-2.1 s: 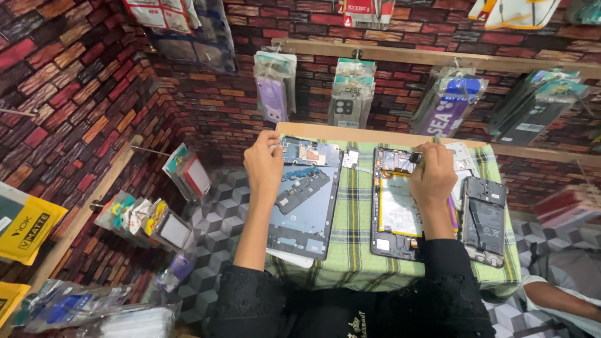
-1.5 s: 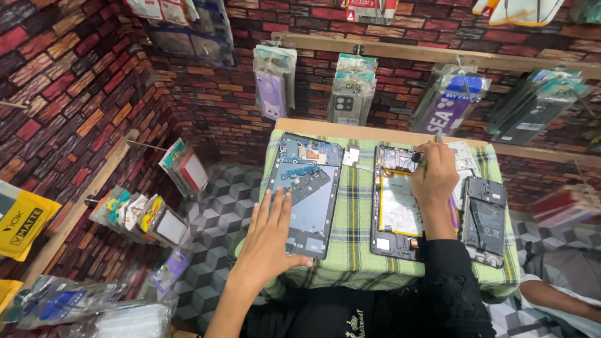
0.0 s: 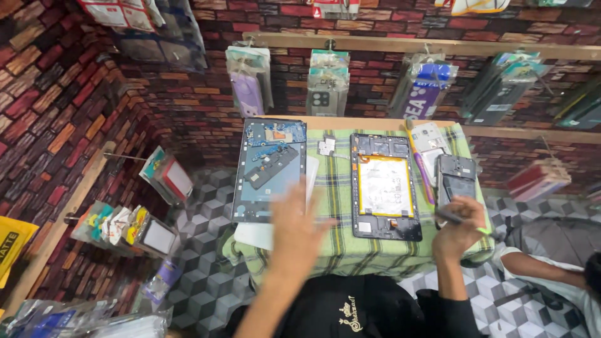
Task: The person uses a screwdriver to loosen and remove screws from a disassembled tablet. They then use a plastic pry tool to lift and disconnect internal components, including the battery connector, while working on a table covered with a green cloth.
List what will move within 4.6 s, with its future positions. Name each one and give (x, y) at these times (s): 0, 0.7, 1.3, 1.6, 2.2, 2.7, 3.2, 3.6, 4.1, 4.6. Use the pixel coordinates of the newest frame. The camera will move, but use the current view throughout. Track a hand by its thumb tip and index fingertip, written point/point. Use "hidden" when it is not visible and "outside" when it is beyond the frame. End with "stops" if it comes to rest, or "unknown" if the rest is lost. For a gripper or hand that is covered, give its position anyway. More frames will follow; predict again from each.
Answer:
black and green screwdriver: (460, 221) (416, 206) (359, 169) hidden hidden hidden hidden hidden hidden hidden
yellow and purple toothbrush: (420, 163) (420, 163) (420, 163) (426, 160) (392, 176) (391, 177) (431, 187) (441, 265) (424, 257) (426, 173)
left hand: (336, 223)/(319, 187) (395, 192)/(381, 171) (364, 172)/(352, 166) (361, 180)/(357, 161) (385, 185)/(353, 158) (383, 184)/(355, 157) (380, 184)/(363, 159) (379, 183)/(362, 159) (377, 183)/(360, 158) (369, 168)/(359, 156)
right hand: (488, 222)/(462, 200) (415, 211)/(413, 181) (429, 185)/(438, 164) (438, 182)/(442, 173) (415, 203)/(405, 175) (416, 204)/(406, 176) (448, 219)/(442, 194) (453, 301)/(450, 273) (432, 287)/(435, 257) (434, 198)/(437, 182)

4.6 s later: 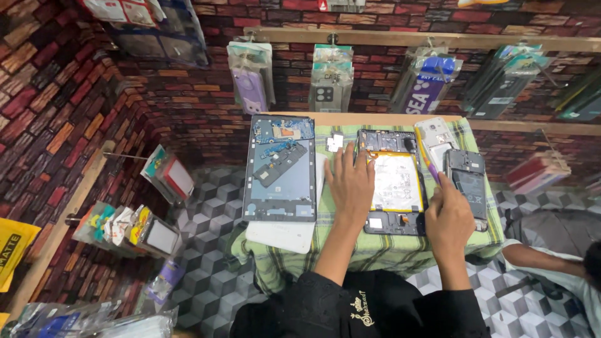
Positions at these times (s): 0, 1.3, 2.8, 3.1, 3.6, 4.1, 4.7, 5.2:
blue tablet motherboard: (284, 130) (286, 136) (391, 132) (383, 133) (381, 138) stops
left hand: (373, 164)/(362, 151) (266, 139)/(270, 130) (372, 142)/(375, 137) (366, 141)/(366, 136) (368, 159)/(369, 144) (361, 151)/(368, 144) (356, 155)/(360, 143) (370, 162)/(362, 133)

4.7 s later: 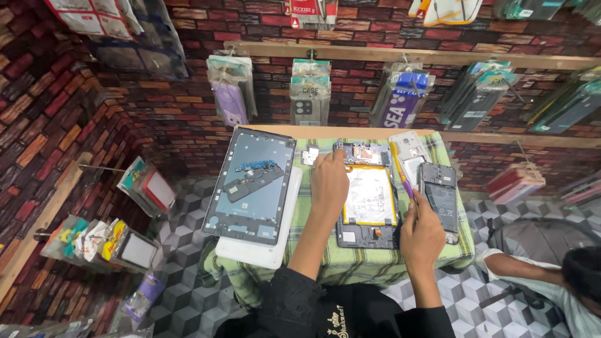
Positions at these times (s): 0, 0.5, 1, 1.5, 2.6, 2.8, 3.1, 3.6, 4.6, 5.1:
blue tablet motherboard: (362, 154) (362, 153) (364, 153) (366, 155) (369, 157) (370, 157) (371, 158) (370, 158) (373, 160) (375, 158)
yellow and purple toothbrush: (406, 183) (405, 183) (407, 183) (407, 184) (407, 185) (407, 185) (405, 184) (405, 185) (396, 187) (419, 197)
left hand: (338, 166)/(342, 155) (352, 173)/(344, 145) (360, 175)/(346, 154) (358, 172)/(351, 153) (355, 162)/(365, 147) (356, 163)/(364, 150) (358, 162)/(364, 152) (358, 163)/(362, 150) (364, 167)/(367, 153) (352, 168)/(369, 152)
right hand: (411, 206)/(414, 192) (412, 205)/(414, 192) (414, 206)/(417, 192) (416, 206)/(418, 193) (417, 208)/(418, 195) (417, 210)/(418, 195) (416, 210)/(417, 196) (416, 211)/(418, 197) (414, 209)/(409, 190) (436, 222)/(435, 204)

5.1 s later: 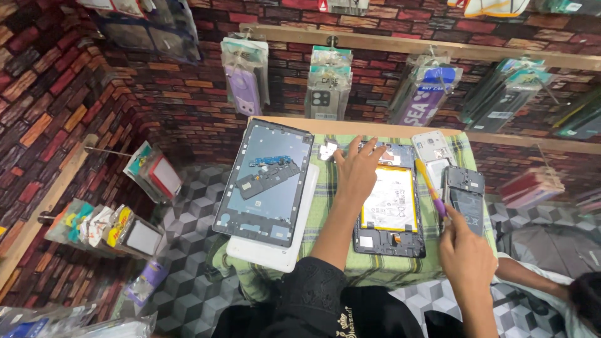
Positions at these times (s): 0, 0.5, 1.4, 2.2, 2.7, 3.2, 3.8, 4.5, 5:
yellow and purple toothbrush: (437, 199) (428, 208) (431, 213) stops
left hand: (364, 164)/(382, 148) (365, 164)/(380, 148) (360, 158)/(366, 144) stops
right hand: (449, 224)/(449, 205) (437, 222)/(442, 215) (394, 179)/(388, 165) (397, 179)/(387, 164) (396, 181)/(384, 165) (386, 175)/(383, 174) (395, 177)/(384, 161) (395, 177)/(384, 169) (382, 172)/(379, 169)

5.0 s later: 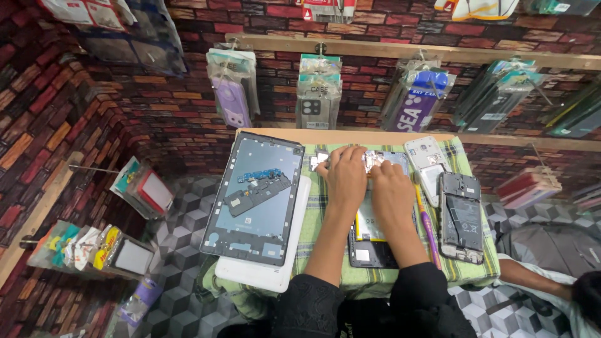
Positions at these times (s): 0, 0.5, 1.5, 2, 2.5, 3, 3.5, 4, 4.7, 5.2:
left hand: (362, 164)/(364, 150) (364, 163)/(366, 149) (362, 162)/(365, 149) (358, 164)/(361, 146) (356, 163)/(361, 147) (355, 158)/(360, 146) (357, 159)/(361, 146) (358, 159)/(362, 147) (346, 160)/(351, 143) (347, 159)/(351, 144)
right hand: (378, 178)/(375, 175) (393, 181)/(381, 168) (387, 182)/(374, 174) (395, 185)/(382, 173) (388, 181)/(380, 175) (399, 182)/(389, 169) (392, 179)/(387, 176) (393, 176)/(387, 172) (388, 175)/(376, 171) (376, 179)/(362, 172)

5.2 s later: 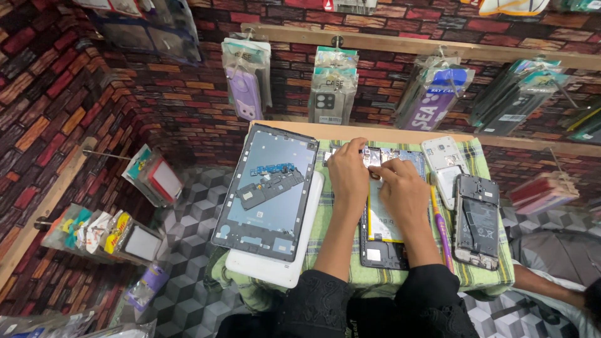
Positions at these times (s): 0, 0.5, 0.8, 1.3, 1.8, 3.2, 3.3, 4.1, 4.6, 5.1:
right hand: (386, 177)/(372, 170) (381, 176)/(373, 173) (389, 173)/(377, 171) (385, 172)/(374, 169) (372, 165)/(367, 166) (390, 173)/(377, 163) (388, 173)/(376, 163) (380, 170)/(371, 169) (370, 169)/(367, 168) (385, 166)/(377, 164)

